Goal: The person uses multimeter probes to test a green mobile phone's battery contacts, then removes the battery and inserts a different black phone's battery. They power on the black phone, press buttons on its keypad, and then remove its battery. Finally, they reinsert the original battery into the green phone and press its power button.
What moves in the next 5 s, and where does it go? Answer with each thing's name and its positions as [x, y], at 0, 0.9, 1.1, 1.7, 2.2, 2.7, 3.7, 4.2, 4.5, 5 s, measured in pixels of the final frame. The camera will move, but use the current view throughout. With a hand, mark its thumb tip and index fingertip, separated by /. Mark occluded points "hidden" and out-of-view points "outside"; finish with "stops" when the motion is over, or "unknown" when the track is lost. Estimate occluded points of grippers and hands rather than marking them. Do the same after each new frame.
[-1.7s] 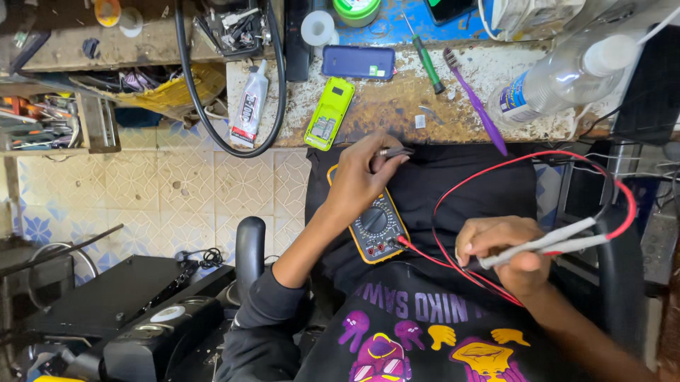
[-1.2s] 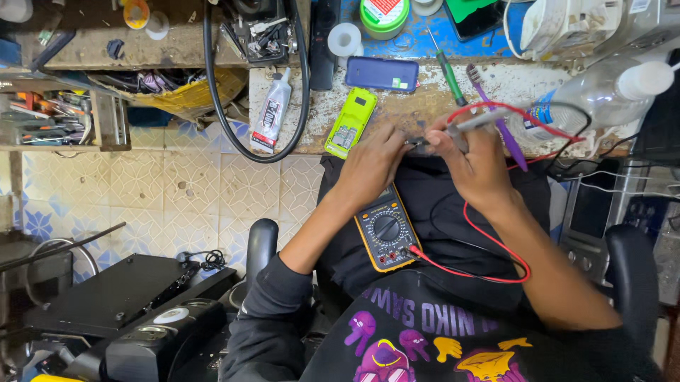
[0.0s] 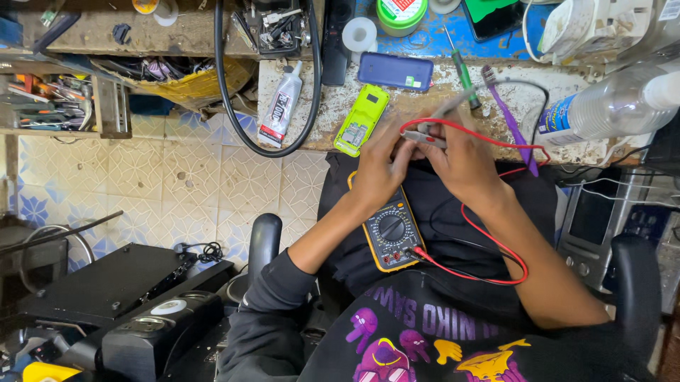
black phone battery: hidden [446, 150] [433, 158] [425, 147] [427, 147] [425, 146] [425, 146] [426, 141] stops
red-lead multimeter probe: [425, 138] [485, 142] [454, 146] [443, 137] [440, 136] [436, 138] [502, 139] [490, 142] stops
black-lead multimeter probe: [450, 106] [462, 126] [436, 124] [367, 120] [373, 113] [377, 112] [386, 115] [388, 116] [390, 109] [395, 107]
left hand: [414, 144]/[418, 131] [425, 154]/[431, 143] [427, 168]/[436, 155] [406, 140]/[408, 129] [409, 136]/[411, 132] [413, 136]/[412, 128] [416, 137]/[415, 132] stops
right hand: [412, 145]/[420, 127] [453, 153]/[441, 152] [433, 162]/[424, 147] [435, 147]/[437, 140] [431, 145]/[433, 137] [431, 146]/[429, 135] [469, 141]/[452, 142] [453, 137]/[448, 131] [457, 132]/[450, 129] [455, 131]/[452, 130]

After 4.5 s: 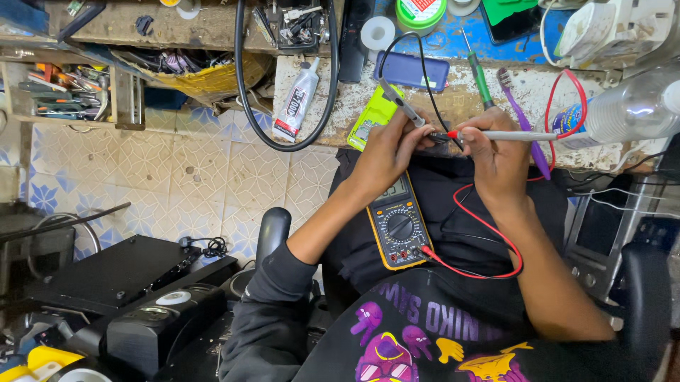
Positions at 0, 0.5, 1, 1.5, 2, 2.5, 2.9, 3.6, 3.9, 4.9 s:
black phone battery: [439, 138] [440, 139] [440, 140] [440, 140] [438, 142] [446, 189] [465, 230] [434, 265] [430, 259] [443, 213]
red-lead multimeter probe: [505, 136] [503, 137] [502, 138] [502, 138] [498, 141] [463, 221] [457, 215] [445, 206] stops
black-lead multimeter probe: [405, 107] [409, 105] [410, 108] [412, 110] [414, 113] [433, 175] [430, 256] [486, 313] stops
left hand: [431, 137]/[431, 131] [431, 135]/[433, 130] [429, 137]/[433, 129] [430, 137]/[433, 129] [435, 142]/[435, 131] [456, 210]/[455, 195] [458, 284]/[469, 271] [441, 288]/[446, 292] [452, 323]/[446, 299] [386, 149]/[356, 125]
right hand: [470, 131]/[462, 130] [468, 131]/[464, 131] [460, 135]/[462, 134] [464, 136]/[464, 135] [461, 139]/[465, 133] [518, 208]/[510, 203] [489, 239]/[461, 195] [452, 306]/[441, 281] [441, 260]/[445, 260] [439, 223]/[424, 210]

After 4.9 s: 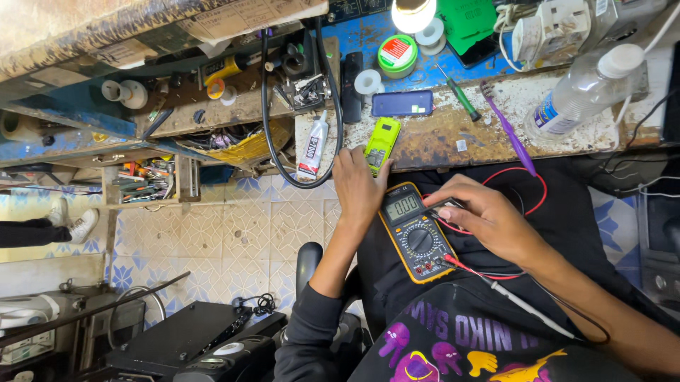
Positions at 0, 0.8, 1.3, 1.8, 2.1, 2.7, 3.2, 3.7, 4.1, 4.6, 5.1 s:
green-backed keypad phone: [381, 144] [398, 161] [391, 167] [389, 172] [392, 173] [394, 174] [397, 176] stops
black phone battery: [444, 207] [484, 190] [472, 144] [469, 143] hidden hidden hidden [477, 139] [481, 145] hidden hidden
small white SIM card: [461, 145] [461, 145] [455, 147] [453, 147] [454, 150] [452, 150] [450, 148] [450, 153] [450, 153] [453, 155] [451, 160]
left hand: [392, 171]/[363, 155] [393, 183]/[396, 177] [400, 193]/[407, 172] [403, 193]/[410, 167] [407, 195]/[413, 170] [408, 194]/[414, 170] [411, 196]/[417, 172] stops
right hand: [442, 216]/[428, 208] [493, 178]/[479, 171] [461, 156]/[460, 145] [462, 159]/[459, 145] [460, 157]/[459, 150] [460, 159]/[460, 148] [458, 154]/[461, 149] [468, 146]/[450, 138] [465, 152]/[456, 140] [465, 174]/[458, 156] [463, 177]/[458, 164]

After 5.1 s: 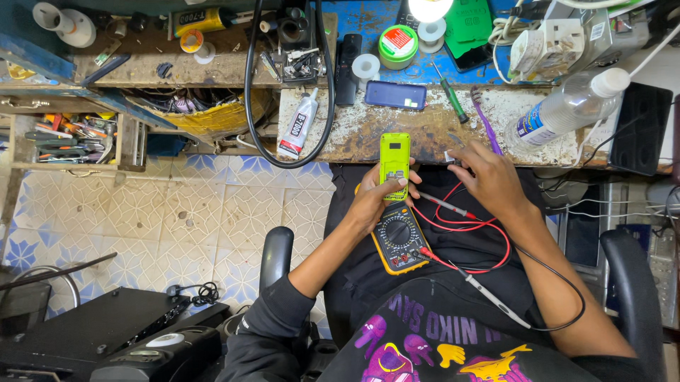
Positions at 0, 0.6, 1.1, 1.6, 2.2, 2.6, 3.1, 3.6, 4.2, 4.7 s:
black phone battery: hidden hidden hidden [462, 176] [446, 191] [447, 192] [462, 168] [467, 154] [415, 182] [402, 188]
small white SIM card: [448, 156] [450, 156] [445, 160] [434, 163] [414, 187] [414, 184] [435, 149] [444, 131] stops
left hand: [407, 189]/[414, 166] [408, 189]/[415, 168] [410, 189]/[416, 168] [411, 184]/[411, 167] [416, 189]/[408, 175] [417, 188]/[410, 175] [366, 167]/[412, 167] [366, 166]/[408, 163] [375, 171]/[414, 172] [380, 174]/[415, 186]
right hand: [453, 175]/[451, 161] [452, 173]/[451, 152] [450, 176]/[450, 163] [438, 175]/[440, 174] [419, 195]/[418, 195] [421, 193]/[420, 193] [442, 157]/[442, 160] [461, 174]/[444, 149] [418, 189]/[421, 169] [407, 193]/[411, 177]

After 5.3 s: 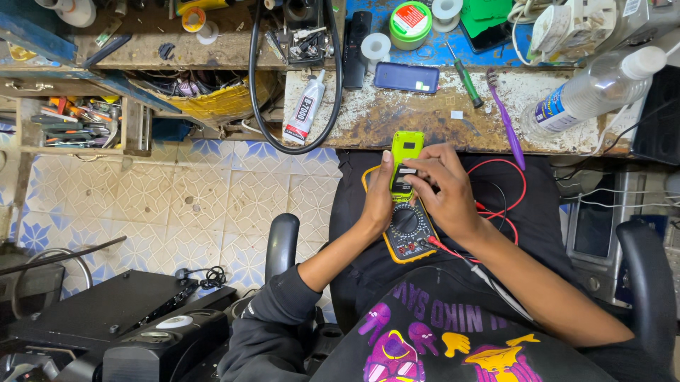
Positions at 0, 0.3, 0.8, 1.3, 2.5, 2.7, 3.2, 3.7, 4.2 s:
green-backed keypad phone: [405, 166] [402, 166] [401, 168] [401, 165] [418, 174] stops
left hand: [390, 160]/[419, 176] [385, 155]/[413, 171] [386, 156]/[413, 172] [397, 153]/[417, 173] [424, 172]/[421, 169] [428, 175]/[424, 174] [411, 166]/[426, 168] stops
right hand: [408, 180]/[405, 165] [405, 185]/[400, 168] [404, 189]/[399, 169] [405, 192]/[399, 176] [426, 189]/[406, 183] stops

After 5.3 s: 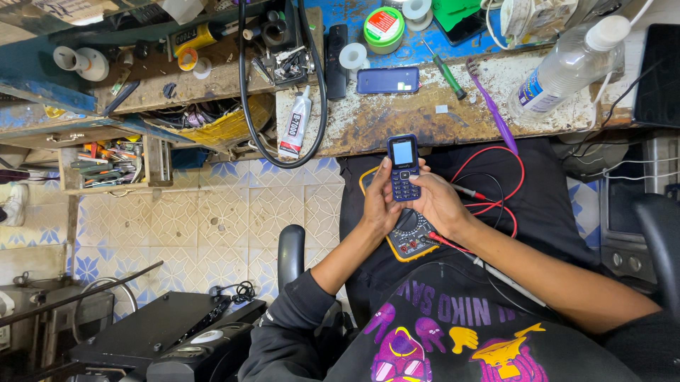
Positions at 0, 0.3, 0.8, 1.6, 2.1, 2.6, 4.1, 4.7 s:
left hand: [390, 165]/[406, 160] [392, 155]/[404, 159] [392, 153]/[400, 164] [392, 152]/[399, 163] [392, 153]/[396, 168] stops

